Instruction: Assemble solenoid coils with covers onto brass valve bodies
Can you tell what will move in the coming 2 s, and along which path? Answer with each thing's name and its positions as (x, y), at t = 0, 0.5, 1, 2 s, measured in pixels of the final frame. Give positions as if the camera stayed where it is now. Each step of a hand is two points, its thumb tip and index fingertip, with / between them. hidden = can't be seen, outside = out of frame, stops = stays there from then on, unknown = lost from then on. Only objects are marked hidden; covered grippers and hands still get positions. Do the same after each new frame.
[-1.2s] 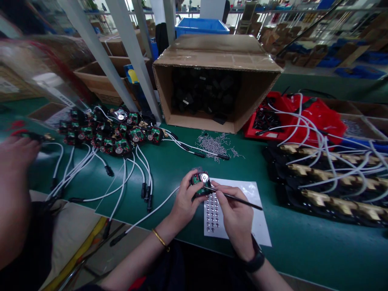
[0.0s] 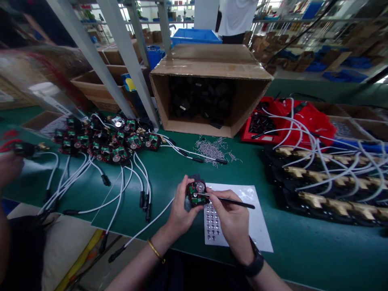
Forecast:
solenoid unit with green circuit board and white cable: (196, 192) (199, 192) (200, 191) (202, 208)
black plastic cover: hidden hidden (230, 162) (206, 202)
right hand: (210, 198)/(209, 197) (218, 121)/(222, 119) (231, 152)/(220, 153) (202, 208)/(207, 187)

